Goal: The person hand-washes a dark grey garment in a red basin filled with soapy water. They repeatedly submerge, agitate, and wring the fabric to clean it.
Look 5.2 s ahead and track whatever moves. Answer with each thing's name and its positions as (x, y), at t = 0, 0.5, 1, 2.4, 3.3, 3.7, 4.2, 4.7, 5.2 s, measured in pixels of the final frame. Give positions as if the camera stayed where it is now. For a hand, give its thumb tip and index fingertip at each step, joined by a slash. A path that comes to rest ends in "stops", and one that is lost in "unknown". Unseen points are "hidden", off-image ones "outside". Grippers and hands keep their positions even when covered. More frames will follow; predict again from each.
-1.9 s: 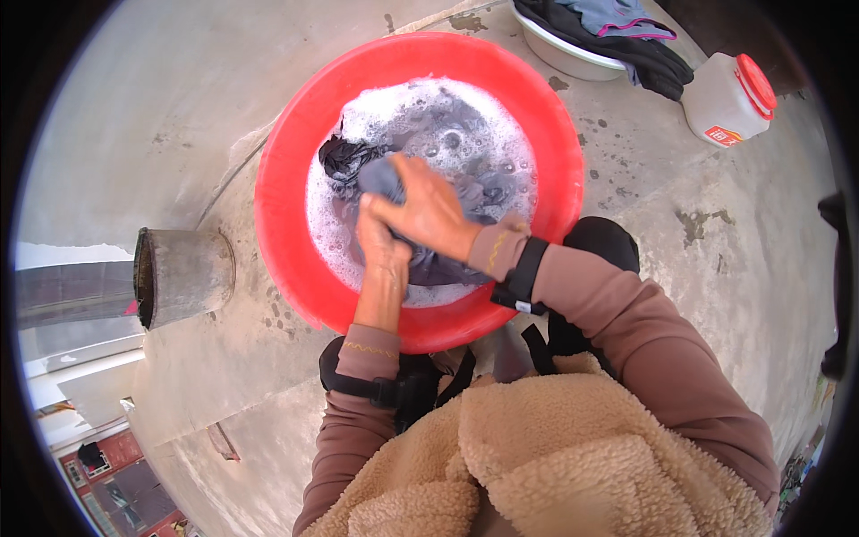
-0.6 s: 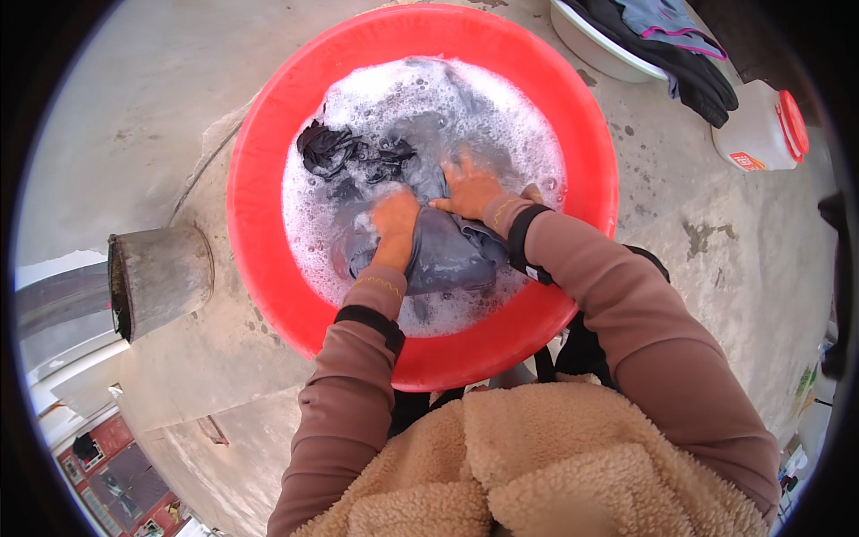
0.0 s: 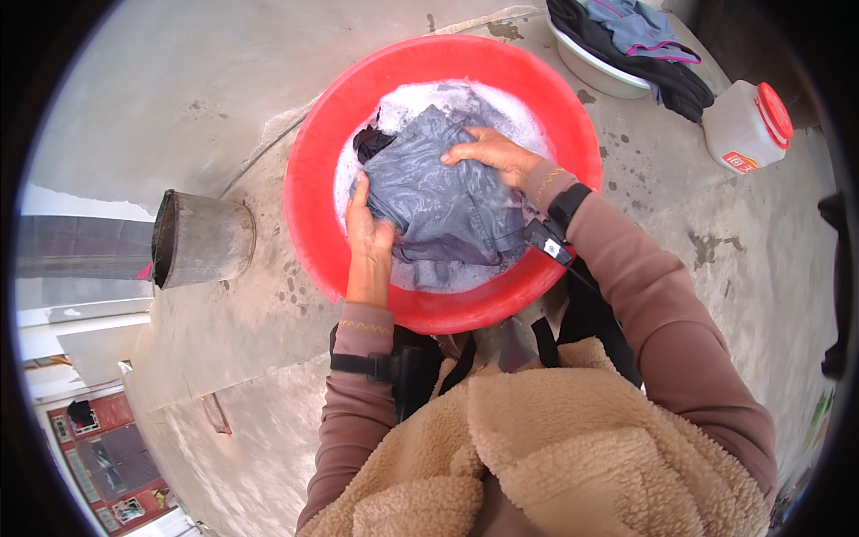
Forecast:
dark grey garment: (436, 195) (451, 220) (453, 225) (450, 220) (464, 183) (469, 176) (438, 188) (444, 179) (449, 163)
left hand: (367, 170)/(383, 162) (400, 159)/(414, 157) (368, 154)/(396, 155) (390, 130)/(419, 142) (375, 165)/(357, 163) (503, 240)/(464, 237) (369, 149)/(381, 150) (417, 187)/(397, 177) (402, 198)/(401, 195)
right hand: (449, 160)/(443, 147) (419, 174)/(432, 165) (420, 247)/(406, 184) (424, 221)/(445, 175) (525, 104)/(509, 107) (527, 84)/(515, 89) (486, 161)/(489, 152) (474, 144)/(474, 146) (502, 94)/(495, 97)

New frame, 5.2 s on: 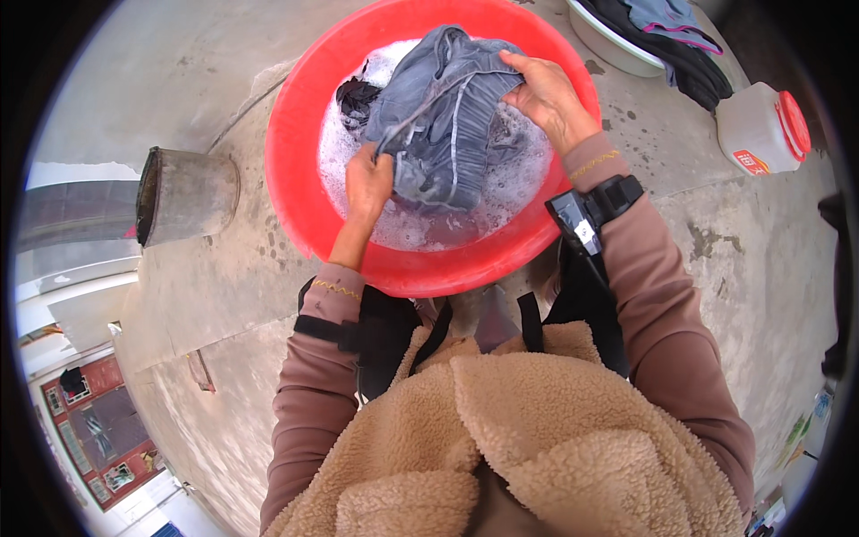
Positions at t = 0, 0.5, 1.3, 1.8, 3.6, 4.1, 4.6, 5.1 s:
dark grey garment: (436, 118) (408, 117) (482, 116) (471, 116) (471, 108) (433, 151) (449, 154) (448, 174)
left hand: (384, 152)/(385, 149) (346, 85)/(359, 84) (449, 177)/(431, 148) (401, 143)/(397, 154) (358, 97)/(366, 93) (313, 126)/(310, 131) (446, 149)/(423, 109) (449, 160)/(435, 134)
right hand: (500, 50)/(493, 53) (428, 155)/(445, 111) (566, 53)/(553, 53) (601, 51)/(597, 54) (559, 50)/(558, 45) (520, 65)/(523, 61) (466, 157)/(463, 100) (463, 160)/(471, 130)

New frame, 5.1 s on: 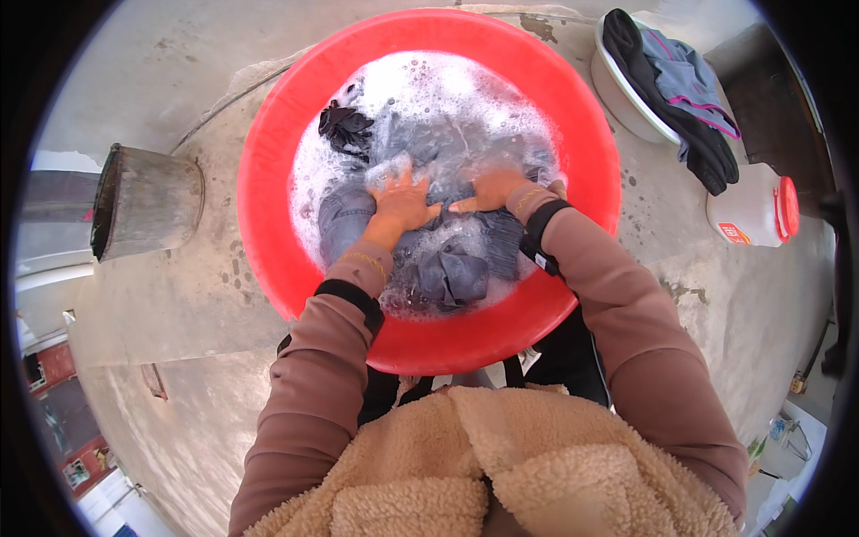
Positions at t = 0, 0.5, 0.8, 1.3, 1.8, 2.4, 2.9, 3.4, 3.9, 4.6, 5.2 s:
dark grey garment: (436, 222) (433, 224) (447, 228) (438, 230) (440, 238) (448, 243) (425, 228) (494, 206) (450, 216) (446, 228) (439, 228)
left hand: (440, 206)/(427, 172) (417, 211)/(381, 171) (416, 210)/(399, 167) (382, 193)/(396, 184) (389, 186)/(409, 188) (400, 187)/(417, 185) (343, 171)/(383, 165) (452, 239)/(426, 179) (419, 182)/(379, 153) (415, 202)/(423, 184) (343, 221)/(359, 201)
right hand: (457, 212)/(466, 173) (458, 183)/(477, 164) (483, 182)/(478, 174) (477, 139)/(476, 133) (381, 220)/(397, 192) (403, 182)/(424, 171) (457, 229)/(470, 158) (572, 115)/(562, 107) (485, 166)/(506, 116) (473, 176)/(476, 133) (513, 162)/(485, 151)

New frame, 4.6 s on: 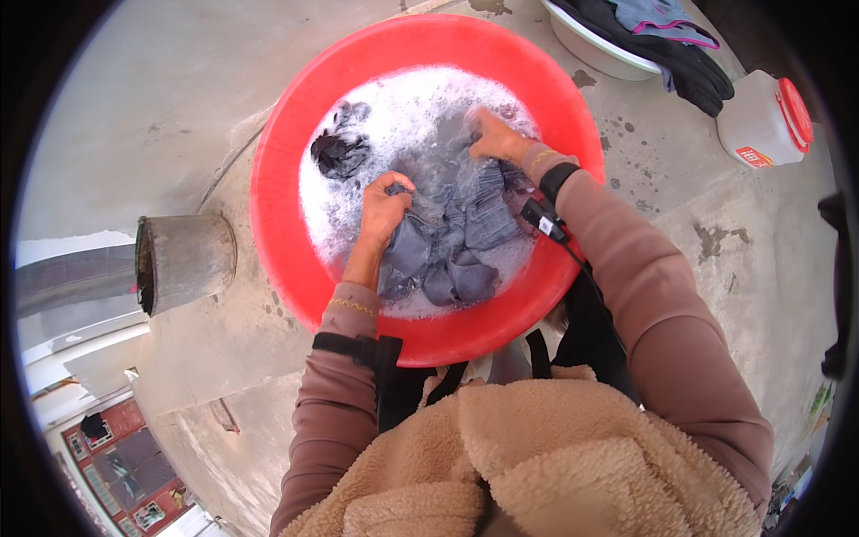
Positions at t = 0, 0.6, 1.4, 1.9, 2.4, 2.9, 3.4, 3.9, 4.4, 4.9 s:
dark grey garment: (450, 222) (421, 224) (421, 236) (417, 229) (429, 241) (430, 239) (442, 212) (448, 225) (446, 217) (413, 225)
left hand: (411, 205)/(415, 186) (336, 238)/(349, 218) (341, 192)/(373, 179) (359, 198)/(382, 187) (376, 201)/(397, 195) (370, 210)/(396, 198) (347, 195)/(364, 184) (430, 206)/(400, 181) (409, 210)/(394, 172) (331, 247)/(334, 207)
right hand: (465, 166)/(458, 124) (461, 143)/(445, 141) (377, 263)/(372, 236) (367, 238)/(364, 208) (372, 205)/(378, 185) (377, 181)/(388, 162) (467, 134)/(490, 110) (465, 226)/(446, 169) (467, 193)/(451, 142) (451, 157)/(451, 158)

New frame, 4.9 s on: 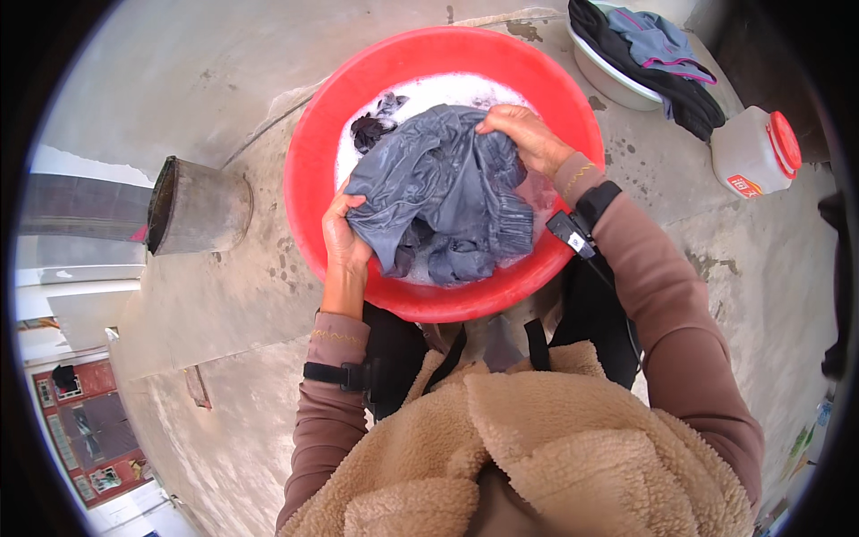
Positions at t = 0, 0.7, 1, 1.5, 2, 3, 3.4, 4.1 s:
dark grey garment: (440, 191) (444, 197) (448, 202) (453, 202) (458, 190) (455, 195) (458, 189) (443, 211)
left hand: (366, 194)/(374, 164) (388, 158)/(411, 154) (413, 164)/(432, 163) (393, 169)/(417, 161) (385, 157)/(395, 154) (433, 178)/(422, 149) (382, 152)/(404, 154) (399, 157)/(423, 153)
right hand: (480, 140)/(480, 142) (397, 197)/(413, 154) (417, 158)/(425, 139) (403, 187)/(413, 153) (484, 115)/(508, 97) (462, 137)/(478, 134) (479, 124)/(470, 119) (401, 163)/(422, 129)

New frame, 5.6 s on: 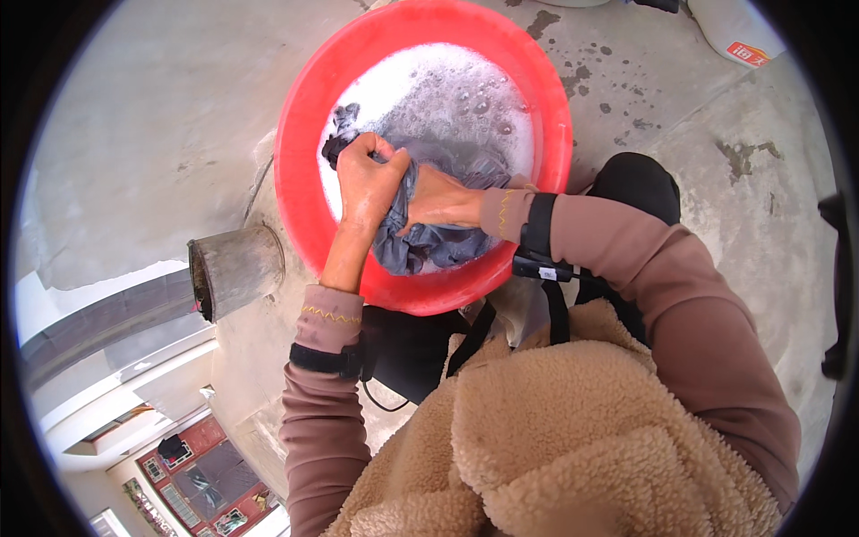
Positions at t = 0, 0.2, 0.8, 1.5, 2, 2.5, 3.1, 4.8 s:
dark grey garment: (432, 208) (433, 205) (425, 161) (436, 146) (412, 191) (446, 151) (421, 141) (382, 171)
left hand: (401, 153)/(388, 161) (398, 152)/(386, 159) (372, 181)/(372, 175) (388, 195)/(376, 178) (352, 190)/(358, 169) (414, 216)/(386, 171) (323, 195)/(324, 193) (319, 186)/(313, 173)
right hand: (401, 233)/(404, 205) (405, 228)/(418, 192) (423, 103)/(429, 86) (444, 32)/(454, 8) (423, 156)/(386, 123) (438, 11)/(431, 22) (461, 87)/(446, 30) (416, 148)/(415, 124)

